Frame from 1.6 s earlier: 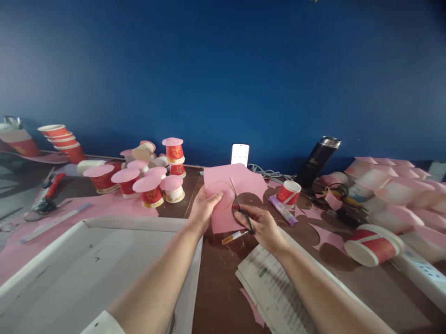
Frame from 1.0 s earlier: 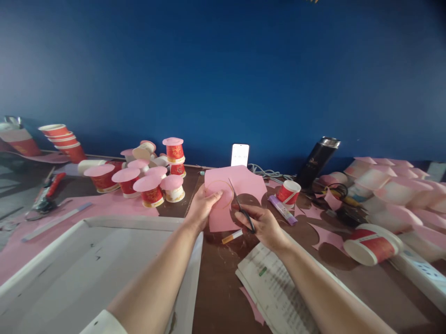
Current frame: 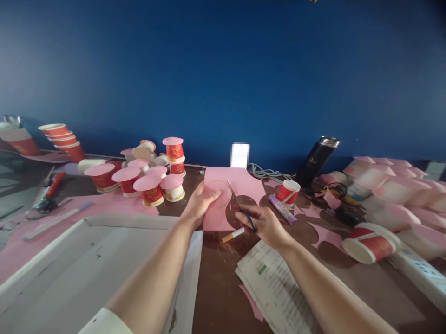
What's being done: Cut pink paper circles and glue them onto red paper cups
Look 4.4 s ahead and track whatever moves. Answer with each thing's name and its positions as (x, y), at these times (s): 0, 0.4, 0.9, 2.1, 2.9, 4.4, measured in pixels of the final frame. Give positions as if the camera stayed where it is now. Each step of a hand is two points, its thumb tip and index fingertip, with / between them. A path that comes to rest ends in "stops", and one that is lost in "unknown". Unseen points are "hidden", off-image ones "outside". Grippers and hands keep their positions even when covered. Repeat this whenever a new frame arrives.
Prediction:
black-handled scissors: (240, 208) (240, 208) (240, 207) (240, 208) (241, 207) (245, 221)
pink paper piece: (227, 193) (228, 196) (227, 196) (226, 200) (225, 201) (210, 198)
left hand: (222, 190)/(217, 178) (224, 194)/(220, 184) (224, 194)/(221, 185) (223, 197)/(221, 182) (225, 199)/(222, 183) (212, 189)/(209, 183)
right hand: (236, 213)/(231, 209) (237, 213)/(232, 210) (237, 212)/(233, 212) (237, 216)/(242, 220) (239, 217)/(240, 213) (245, 228)/(244, 224)

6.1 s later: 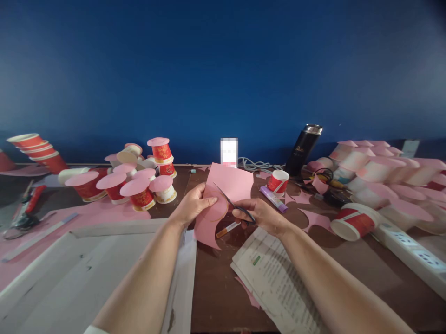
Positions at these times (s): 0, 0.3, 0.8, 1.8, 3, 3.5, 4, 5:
black-handled scissors: (232, 205) (233, 206) (234, 207) (234, 208) (236, 211) (238, 193) (239, 191) (232, 196)
pink paper piece: (220, 199) (220, 198) (220, 199) (218, 201) (216, 205) (229, 180) (225, 172) (216, 184)
left hand: (219, 197)/(219, 187) (220, 198)/(219, 187) (219, 199)/(218, 188) (219, 200)/(219, 187) (218, 205)/(220, 192) (214, 189)/(215, 194) (232, 196)/(221, 185) (219, 191)/(220, 203)
right hand: (233, 212)/(230, 216) (234, 212)/(231, 218) (234, 215)/(230, 216) (234, 216)/(235, 221) (238, 221)/(240, 227) (237, 197)/(234, 203) (238, 197)/(232, 194) (230, 205)/(224, 197)

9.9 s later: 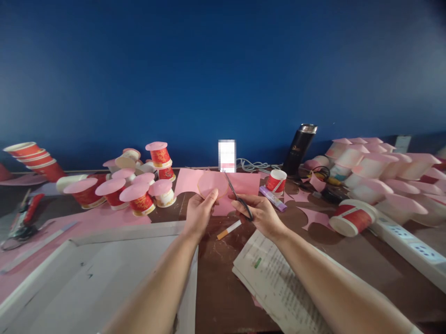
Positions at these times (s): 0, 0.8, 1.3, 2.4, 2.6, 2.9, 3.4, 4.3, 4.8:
black-handled scissors: (236, 197) (236, 197) (235, 201) (234, 200) (234, 201) (234, 200) (241, 194) (247, 193) (242, 195)
pink paper piece: (216, 185) (212, 182) (206, 182) (206, 183) (205, 183) (205, 183) (206, 181) (223, 189) (221, 189)
left hand: (216, 190)/(217, 203) (212, 189)/(212, 196) (210, 186)/(210, 192) (210, 186)/(212, 187) (209, 186)/(211, 187) (210, 186)/(211, 189) (215, 189)/(212, 193) (206, 182)/(223, 188) (226, 195)/(227, 193)
right hand: (233, 203)/(228, 196) (232, 203)/(228, 199) (229, 208)/(226, 206) (230, 207)/(231, 211) (230, 207)/(228, 207) (229, 207)/(227, 205) (236, 197)/(234, 196) (237, 198)/(239, 191) (232, 203)/(234, 195)

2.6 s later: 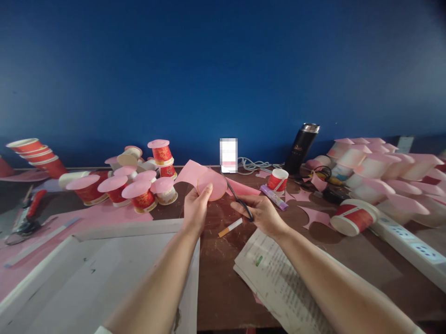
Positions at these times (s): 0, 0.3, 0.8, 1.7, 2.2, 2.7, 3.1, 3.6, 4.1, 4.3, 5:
black-handled scissors: (236, 199) (236, 198) (243, 192) (249, 191) (244, 194) (231, 199) stops
pink paper piece: (208, 181) (207, 181) (208, 179) (225, 187) (224, 187) (218, 184) stops
left hand: (212, 184)/(213, 185) (212, 184)/(213, 187) (217, 187)/(214, 191) (209, 180)/(225, 186) (228, 193)/(228, 191) (219, 187)/(218, 187) (217, 186)/(216, 186) (219, 188)/(218, 187) (219, 187)/(218, 187) (219, 187)/(218, 187) (216, 186)/(215, 184)
right hand: (232, 204)/(230, 205) (231, 205)/(229, 203) (238, 195)/(236, 194) (239, 196)/(241, 190) (234, 201)/(236, 193) (228, 206)/(225, 207) (228, 207)/(224, 202) stops

